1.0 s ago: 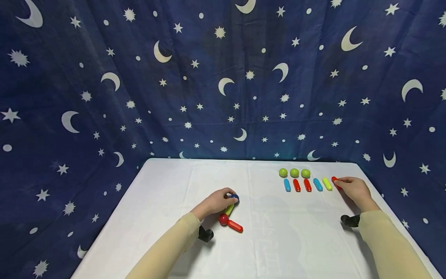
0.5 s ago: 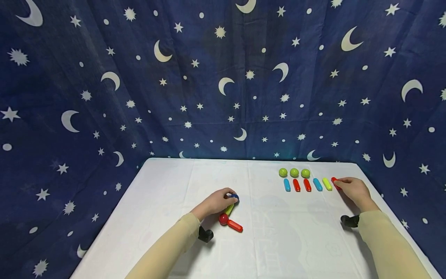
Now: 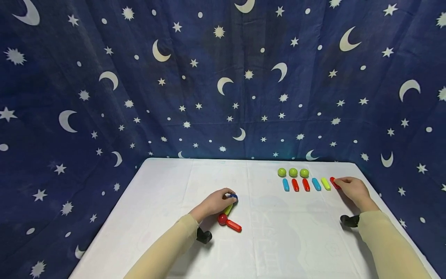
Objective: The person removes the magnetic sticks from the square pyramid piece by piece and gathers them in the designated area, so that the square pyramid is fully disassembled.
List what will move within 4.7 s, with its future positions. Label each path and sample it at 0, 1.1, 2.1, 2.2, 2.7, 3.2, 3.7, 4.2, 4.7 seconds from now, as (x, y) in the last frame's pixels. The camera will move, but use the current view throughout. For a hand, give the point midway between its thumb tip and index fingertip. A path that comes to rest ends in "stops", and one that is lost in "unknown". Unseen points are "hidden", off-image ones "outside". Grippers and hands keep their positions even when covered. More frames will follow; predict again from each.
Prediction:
blue magnetic ball: (233, 198) (242, 201) (246, 203) (246, 203) (251, 198) (299, 167) (316, 168) (316, 171) (316, 172)
yellow magnetic stick: (228, 209) (233, 203) (237, 203) stops
red magnetic stick: (234, 226) (224, 222) stops
left hand: (237, 198) (236, 206) (240, 205) stops
right hand: (343, 183) (266, 187) (246, 204) (246, 204) (252, 198) (301, 168) (320, 168) (321, 172) (321, 173)

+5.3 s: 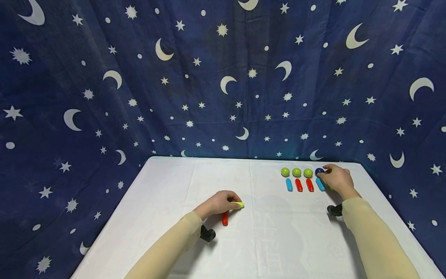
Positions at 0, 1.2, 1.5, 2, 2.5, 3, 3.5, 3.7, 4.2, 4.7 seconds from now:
yellow magnetic stick: (239, 205) (241, 209) (248, 207) (249, 207) (249, 206) (260, 197) (327, 184) (351, 179) (349, 183) (348, 183)
red magnetic ball: hidden (230, 203) (238, 202) stops
red magnetic stick: (225, 219) (227, 215) (233, 214) stops
left hand: (242, 207) (233, 204) (240, 203) (244, 202) stops
right hand: (326, 172) (269, 185) (252, 205) (249, 209) (250, 209) (262, 198) unknown

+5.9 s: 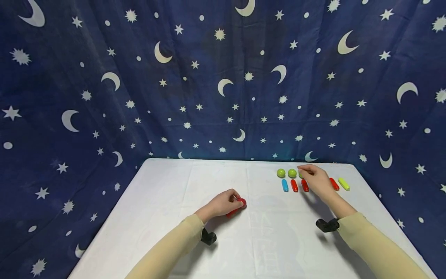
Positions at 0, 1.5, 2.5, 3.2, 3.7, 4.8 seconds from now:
red magnetic ball: (242, 203) (243, 202) (305, 167) (325, 169) (325, 172) (323, 173)
right hand: (301, 169) (243, 205) (306, 167) (332, 171) (332, 174) (330, 175)

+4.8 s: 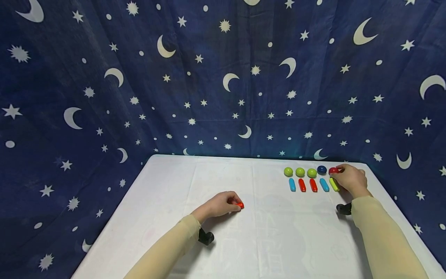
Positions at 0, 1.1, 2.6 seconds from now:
red magnetic stick: (240, 205) (241, 204) (276, 186)
left hand: (242, 209) (243, 207) (276, 188)
right hand: (341, 174) (330, 169) (293, 220)

